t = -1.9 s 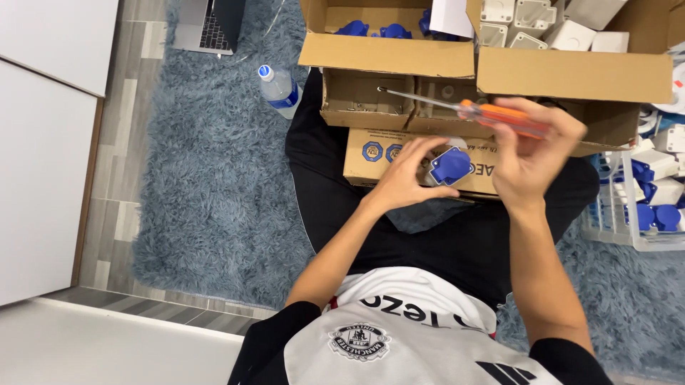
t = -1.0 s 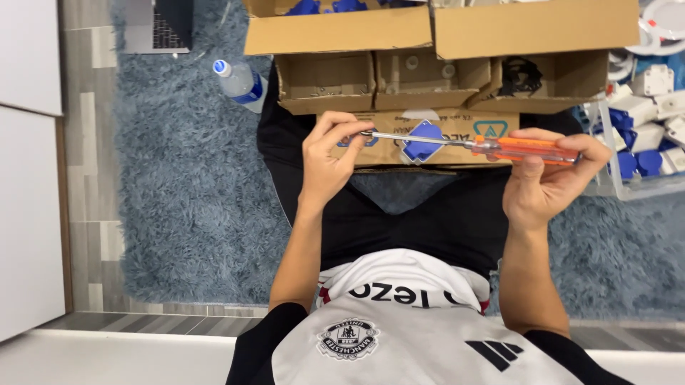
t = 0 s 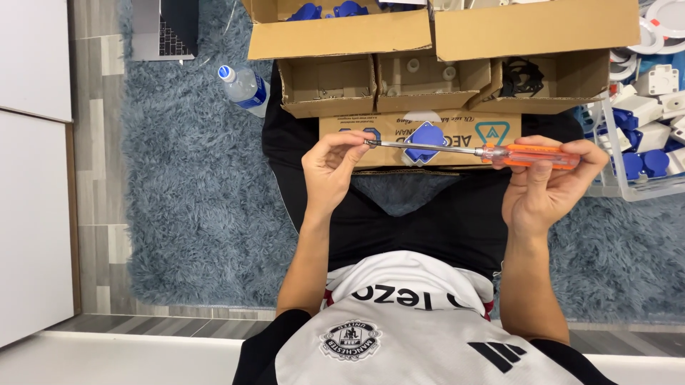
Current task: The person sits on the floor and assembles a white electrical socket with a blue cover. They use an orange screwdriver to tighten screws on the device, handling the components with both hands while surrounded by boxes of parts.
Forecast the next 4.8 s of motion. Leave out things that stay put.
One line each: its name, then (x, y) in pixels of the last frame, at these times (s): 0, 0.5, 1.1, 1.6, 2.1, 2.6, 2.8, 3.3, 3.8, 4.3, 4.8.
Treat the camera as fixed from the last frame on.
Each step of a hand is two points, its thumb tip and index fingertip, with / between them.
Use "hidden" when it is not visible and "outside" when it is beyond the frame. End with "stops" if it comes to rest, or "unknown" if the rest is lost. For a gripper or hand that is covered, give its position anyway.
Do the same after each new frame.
orange-handled screwdriver: (492, 154) (495, 150) (551, 148) (529, 129) (507, 116) (488, 115) (481, 112) (485, 113) (483, 116) (487, 112) (482, 117)
small metal screw: (368, 141) (375, 150) (440, 187) (443, 168) (442, 160) (448, 163) (445, 160) stops
left hand: (366, 146)/(363, 142) (374, 155)/(373, 153) (422, 165)/(435, 135) (423, 167)/(429, 136) (424, 167)/(424, 124) (427, 168)/(429, 124) stops
right hand: (544, 159)/(567, 152) (549, 156)/(573, 144) (589, 138)/(643, 99) (551, 122)/(601, 79) (515, 108)/(553, 68) (491, 118)/(504, 61) (468, 118)/(497, 62) (448, 128)/(492, 63) (476, 123)/(491, 67) (448, 136)/(490, 69) (480, 129)/(486, 71)

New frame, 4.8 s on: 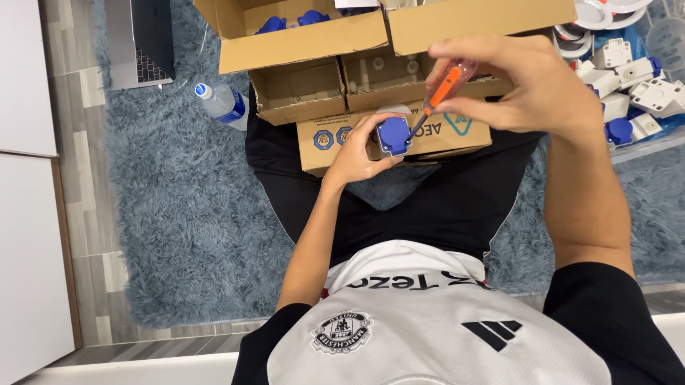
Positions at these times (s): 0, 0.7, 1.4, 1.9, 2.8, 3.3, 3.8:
right hand: (439, 109)/(433, 55) (441, 103)/(430, 46) (423, 104)/(439, 49) (450, 109)/(435, 47) (454, 104)/(438, 55) (419, 113)/(432, 66) (399, 125)/(438, 70)

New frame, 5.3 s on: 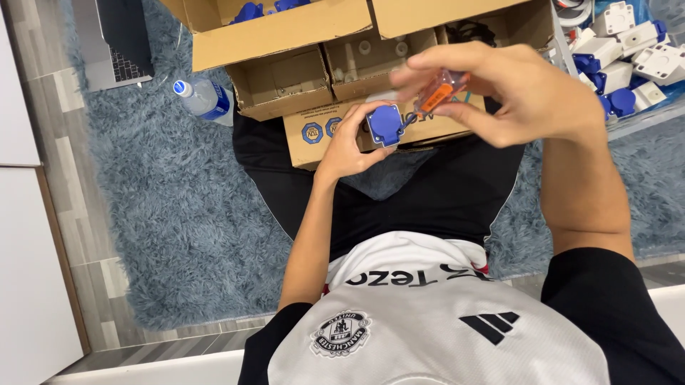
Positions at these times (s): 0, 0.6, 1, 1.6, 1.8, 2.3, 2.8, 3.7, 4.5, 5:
orange-handled screwdriver: (430, 99) (431, 106) (515, 95) (442, 155) (437, 160) (434, 172) (441, 169) (415, 187) (419, 185) (412, 181)
white socket box with blue cover: (384, 124) (383, 126) (382, 126) (403, 154) (393, 157) (389, 167) (400, 164) (373, 180) (378, 184) (378, 183)
left hand: (393, 146)/(389, 105) (396, 147)/(389, 106) (397, 149)/(385, 105) (405, 177)/(401, 130) (403, 184)/(380, 120) (391, 190)/(378, 145) (402, 188)/(385, 137) (380, 209)/(358, 152) (385, 208)/(366, 157) (381, 203)/(380, 180)
right hand: (439, 100)/(412, 60) (416, 127)/(433, 66) (532, 74)/(546, 15) (414, 159)/(413, 131) (403, 176)/(408, 128) (406, 188)/(403, 130) (411, 180)/(408, 137) (390, 202)/(383, 156) (394, 202)/(388, 158) (391, 194)/(385, 154)

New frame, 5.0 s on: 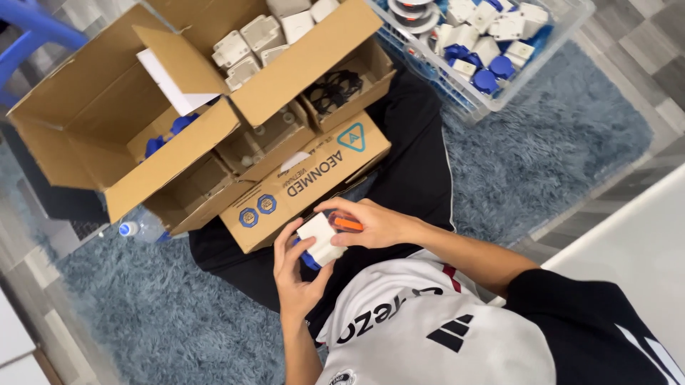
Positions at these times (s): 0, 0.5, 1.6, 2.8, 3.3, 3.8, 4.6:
orange-handled screwdriver: (349, 225) (360, 229) (386, 182) (457, 35) (412, 178) (380, 258) (389, 254)
white socket box with blue cover: (319, 241) (319, 239) (345, 195) (449, 41) hidden hidden hidden
left hand: (330, 256)/(315, 239) (328, 260)/(302, 220) (306, 255)/(286, 234) (250, 257)/(242, 251) (141, 240)/(137, 235) (166, 85)/(155, 78) (196, 102)/(189, 89)
right hand: (334, 245)/(316, 212) (342, 254)/(321, 222) (360, 204)/(351, 165) (441, 28)/(453, 32) (404, 177)/(407, 170) (365, 266)/(373, 256) (365, 244)/(364, 234)

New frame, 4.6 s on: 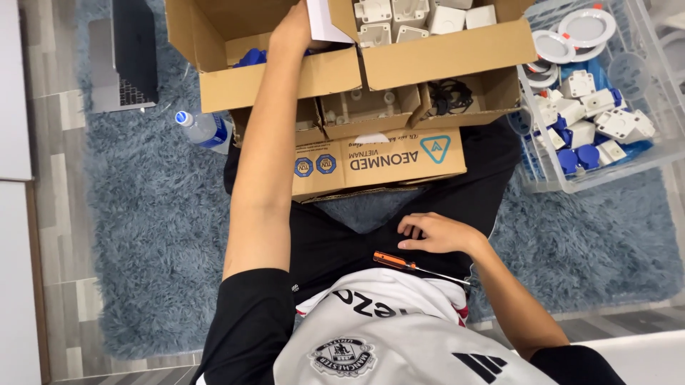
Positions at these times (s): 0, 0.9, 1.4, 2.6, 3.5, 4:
blue socket cover with black terminal insert: hidden hidden (343, 160) (367, 167) stops
black rubber gasket: hidden hidden hidden (419, 143) (368, 173) (367, 169)
right hand: (400, 247)/(401, 237) (476, 102)/(471, 99) (447, 87)/(460, 100) (434, 148)/(435, 139) (379, 175)/(377, 172) (380, 174)/(379, 171)

